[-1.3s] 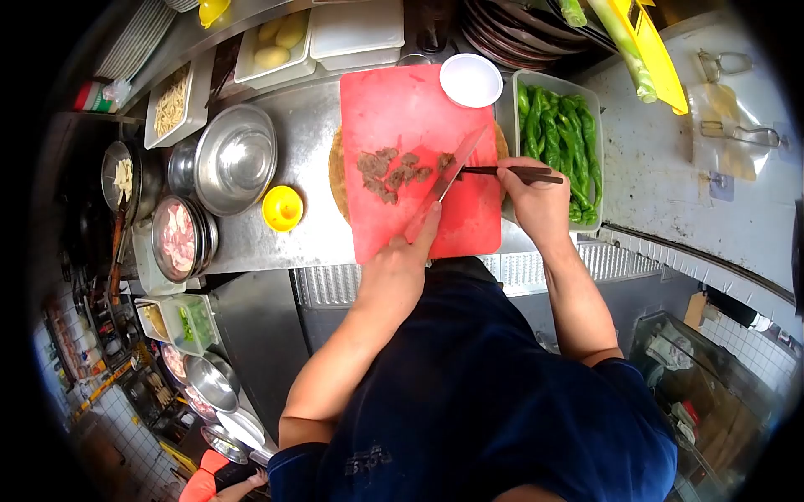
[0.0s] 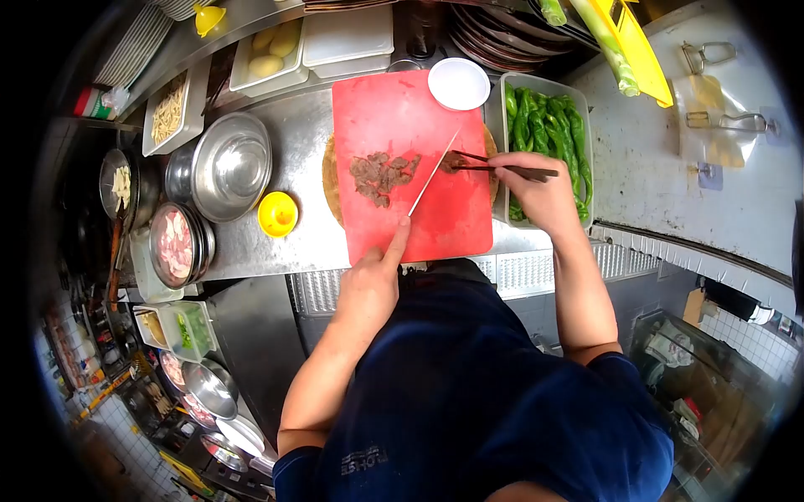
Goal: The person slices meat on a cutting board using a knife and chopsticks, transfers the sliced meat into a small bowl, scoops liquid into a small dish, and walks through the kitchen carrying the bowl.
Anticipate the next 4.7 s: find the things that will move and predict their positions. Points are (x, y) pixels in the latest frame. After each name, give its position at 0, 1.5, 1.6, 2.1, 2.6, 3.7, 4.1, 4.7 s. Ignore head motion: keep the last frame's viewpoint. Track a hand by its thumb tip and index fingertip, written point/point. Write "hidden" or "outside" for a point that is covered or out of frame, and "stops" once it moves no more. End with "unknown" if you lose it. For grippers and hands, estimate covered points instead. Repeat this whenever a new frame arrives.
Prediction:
steel cleaver with wooden handle: (431, 178) (435, 192) (438, 190) (429, 194) (437, 189) (453, 177) (442, 195) (426, 166)
pair of dark chopsticks: (504, 166) (495, 189) (494, 189) (497, 181) (513, 180) (505, 183) (503, 185) (519, 208)
chunk of cooked meat: (451, 162) (429, 178) (429, 178) (442, 184) (439, 181) (439, 181) (438, 178) (453, 191)
left hand: (387, 269)/(402, 220) (392, 278)/(414, 228) (392, 278)/(413, 229) (391, 277)/(407, 230) (394, 279)/(413, 229) (410, 252)/(435, 206) (388, 277)/(414, 230) (390, 259)/(401, 211)
right hand: (501, 174)/(494, 162) (483, 186)/(491, 188) (485, 185)/(492, 186) (491, 178)/(491, 177) (514, 178)/(510, 169) (498, 182)/(495, 175) (496, 184)/(492, 179) (524, 213)/(521, 202)

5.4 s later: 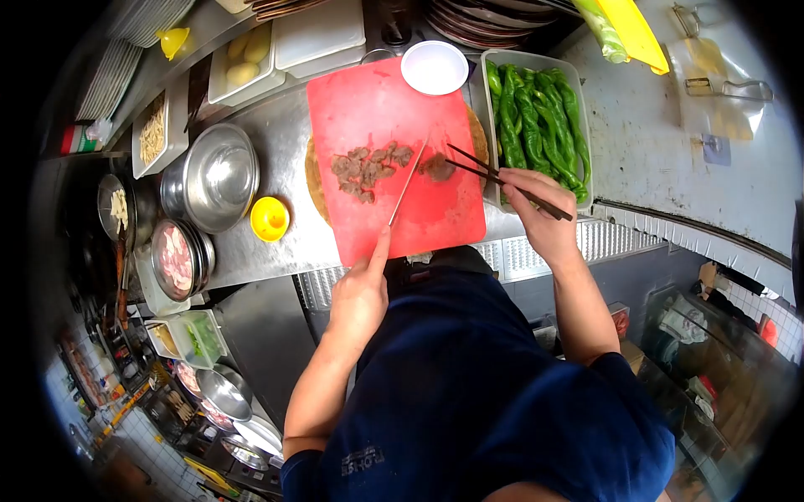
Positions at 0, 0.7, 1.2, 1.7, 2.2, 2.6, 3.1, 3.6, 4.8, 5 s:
steel cleaver with wooden handle: (410, 178) (425, 183) (433, 164) (401, 168) (377, 175) (321, 185) (330, 181) (328, 180) (405, 184) (423, 184)
pair of dark chopsticks: (507, 181) (510, 183) (508, 177) (526, 193) (511, 179) (472, 190) (485, 174) (612, 388) (505, 162) (501, 161)
left hand: (374, 278)/(384, 228) (382, 275)/(400, 225) (389, 257)/(408, 204) (376, 263)/(382, 213) (363, 275)/(358, 229) (335, 275)/(318, 236) (344, 269)/(322, 232) (345, 262)/(320, 229) (383, 279)/(384, 235) (387, 278)/(398, 232)
right hand: (509, 188)/(504, 175) (512, 188)/(507, 176) (511, 180)/(507, 171) (531, 194)/(528, 181) (514, 183)/(510, 168) (472, 193)/(466, 180) (488, 175)/(484, 166) (651, 293)/(641, 291) (515, 155)/(508, 153) (510, 159)/(503, 154)

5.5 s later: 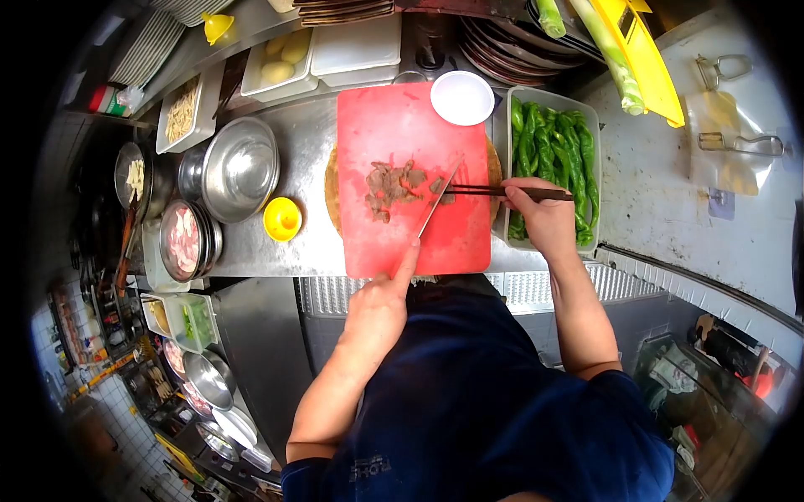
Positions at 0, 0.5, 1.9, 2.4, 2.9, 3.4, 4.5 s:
steel cleaver with wooden handle: (438, 201) (443, 195) (459, 178) (454, 178) (447, 207) (447, 202) (456, 207)
pair of dark chopsticks: (507, 191) (510, 194) (510, 200) (512, 208) (520, 217) (519, 212) (515, 208)
chunk of cooked meat: (442, 190) (442, 192) (448, 192) (449, 200) stops
left hand: (388, 295)/(413, 242) (392, 270)/(413, 231) (402, 263)/(429, 216) (403, 263)/(423, 214) (402, 296)/(421, 251) (405, 293)/(423, 242) (403, 290)/(428, 247)
right hand: (510, 190)/(505, 184) (513, 191)/(509, 187) (512, 200)/(508, 194) (511, 210)/(509, 202) (523, 218)/(519, 211) (520, 215)/(517, 207) (511, 210)/(508, 200)

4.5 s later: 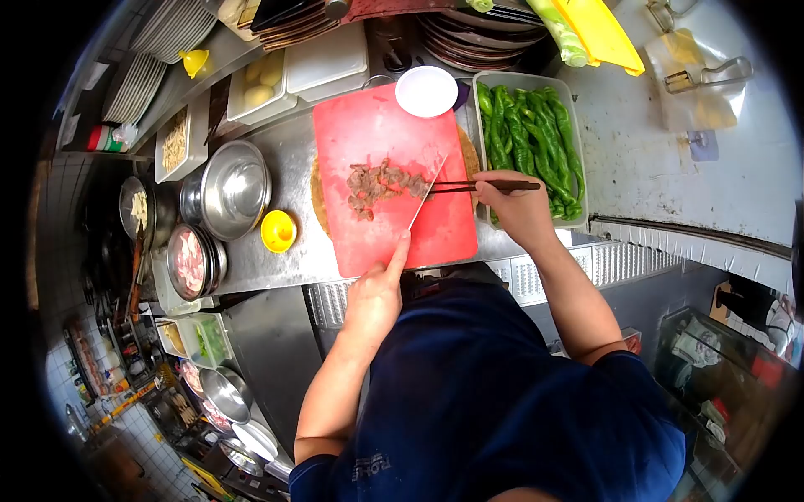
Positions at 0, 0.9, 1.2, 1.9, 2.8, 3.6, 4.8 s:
steel cleaver with wooden handle: (427, 193) (425, 193) (415, 182) (438, 183) (442, 177) (450, 166) (346, 209)
pair of dark chopsticks: (484, 186) (490, 188) (495, 194) (486, 191) (505, 202) (506, 206) (481, 177)
chunk of cooked meat: (421, 187) (429, 181) (432, 176) (431, 181) (446, 189) (447, 189) hidden
left hand: (386, 280)/(404, 235) (385, 273)/(403, 226) (381, 275)/(392, 226) (400, 264)/(418, 220) (408, 269)/(416, 222) (417, 254)/(423, 208) (353, 264)/(351, 266)
right hand: (480, 188)/(476, 179) (487, 187)/(484, 179) (493, 195)/(490, 184) (479, 189)/(475, 182) (503, 205)/(501, 196) (506, 209)/(504, 201) (496, 169)/(486, 164)

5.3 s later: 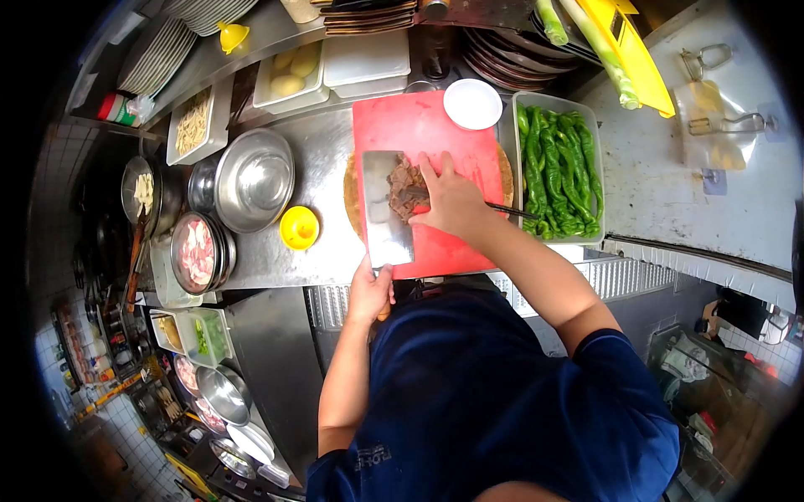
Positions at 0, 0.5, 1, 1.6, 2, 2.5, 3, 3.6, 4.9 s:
steel cleaver with wooden handle: (387, 210) (395, 201) (394, 196) (396, 184) (386, 199) (384, 191) (356, 230) (369, 241) (409, 222)
pair of dark chopsticks: (480, 205) (451, 191) (453, 184) (453, 173) (505, 110) (492, 187) (481, 204) (492, 196) (605, 255)
small white bowl: (472, 104) (472, 104) (472, 104) (472, 104) (471, 104) (451, 131) stops
pile of cooked meat slices: (407, 188) (403, 187) (404, 182) (404, 169) (405, 178) stops
left hand: (391, 266)/(389, 258) (394, 258)/(395, 247) (393, 257)/(394, 244) (399, 242)/(399, 235) (391, 256)/(389, 242) (391, 259)/(382, 246) (363, 290)/(360, 290) (375, 299)/(374, 299) (392, 291)/(390, 278)
right hand: (419, 222)/(426, 158) (416, 204)/(408, 158) (407, 199)/(405, 153) (412, 185)/(411, 146) (496, 107)/(499, 92) (473, 193)/(482, 180) (458, 199)/(463, 188) (461, 198)/(461, 188) (558, 300)/(527, 277)

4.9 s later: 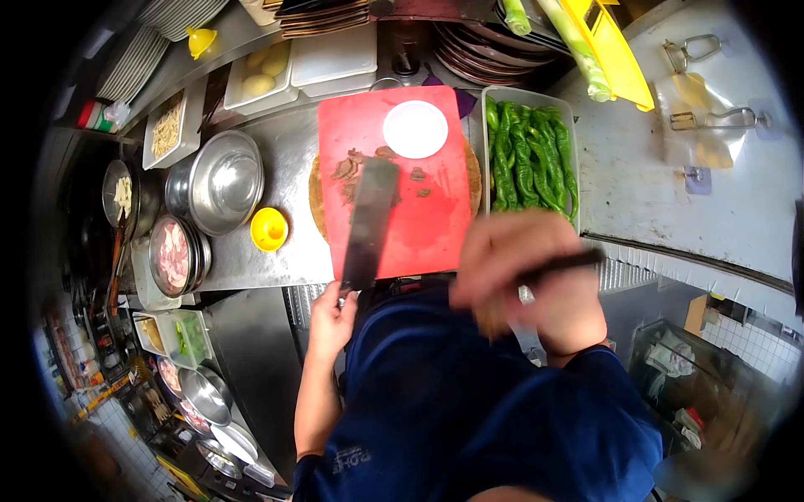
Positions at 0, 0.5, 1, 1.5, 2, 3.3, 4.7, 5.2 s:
steel cleaver with wooden handle: (369, 223) (319, 246) (329, 260) (361, 244) (361, 247) (335, 196) (346, 178) (336, 187)
pair of dark chopsticks: (553, 267) (638, 460) (445, 208) (428, 212) (428, 227) (429, 204) (447, 142) (441, 207)
pile of cooked meat slices: (358, 176) (358, 176) (358, 176) (366, 179) (377, 179) (369, 172) (411, 136) (413, 132)
left hand: (353, 294)/(352, 281) (329, 307)/(329, 307) (333, 319)/(333, 319) (355, 304)/(355, 302) (352, 307)/(353, 305) (322, 270)/(315, 261) (340, 252)/(337, 250) (322, 240)/(323, 239)
right hand: (496, 316)/(459, 292) outside (427, 222)/(431, 185) (387, 221)/(392, 185) (387, 225)/(394, 194) (389, 208)/(389, 176) (421, 152)/(427, 119) (397, 214)/(408, 162)

